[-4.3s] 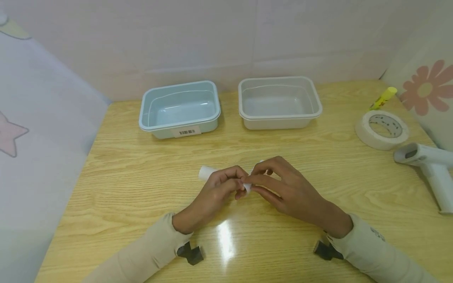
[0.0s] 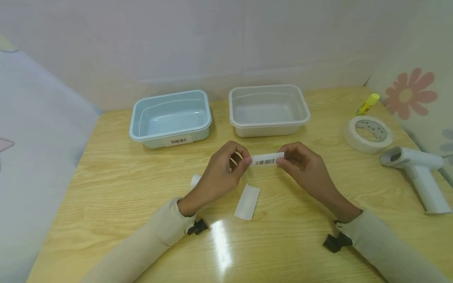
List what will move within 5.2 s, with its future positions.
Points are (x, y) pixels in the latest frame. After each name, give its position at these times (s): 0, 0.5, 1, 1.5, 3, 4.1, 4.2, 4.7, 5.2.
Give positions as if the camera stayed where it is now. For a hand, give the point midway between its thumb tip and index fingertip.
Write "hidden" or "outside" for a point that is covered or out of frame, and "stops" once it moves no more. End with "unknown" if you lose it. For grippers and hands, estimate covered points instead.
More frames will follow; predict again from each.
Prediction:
white barcode sticker: (266, 160) (265, 146) (269, 141) (268, 138) stops
left hand: (245, 160) (238, 140) (233, 114) (233, 104) (234, 106) stops
right hand: (274, 158) (273, 146) (274, 139) (272, 137) (269, 133) (270, 132) (271, 132) (270, 133) (274, 134)

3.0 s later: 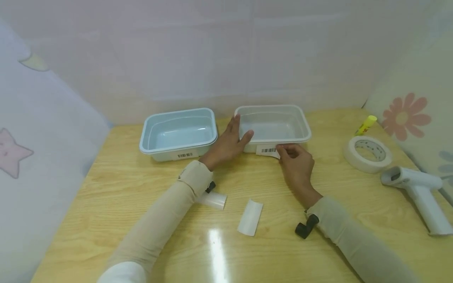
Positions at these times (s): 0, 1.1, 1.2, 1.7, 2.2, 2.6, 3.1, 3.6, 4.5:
right hand: (272, 148) (273, 147) (274, 147) (273, 148) (277, 149) (280, 149) (281, 149) (281, 150) (258, 154)

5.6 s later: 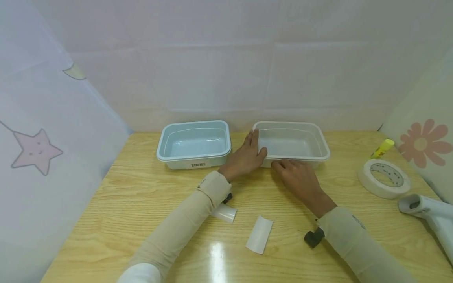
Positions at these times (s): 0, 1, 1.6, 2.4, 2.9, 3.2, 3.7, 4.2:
left hand: (255, 137) (255, 137) (255, 137) (255, 136) (256, 136) (255, 137) (251, 154) (244, 163)
right hand: (274, 166) (284, 170) (278, 170) (269, 171) (271, 177) (276, 185) (280, 195) (317, 162)

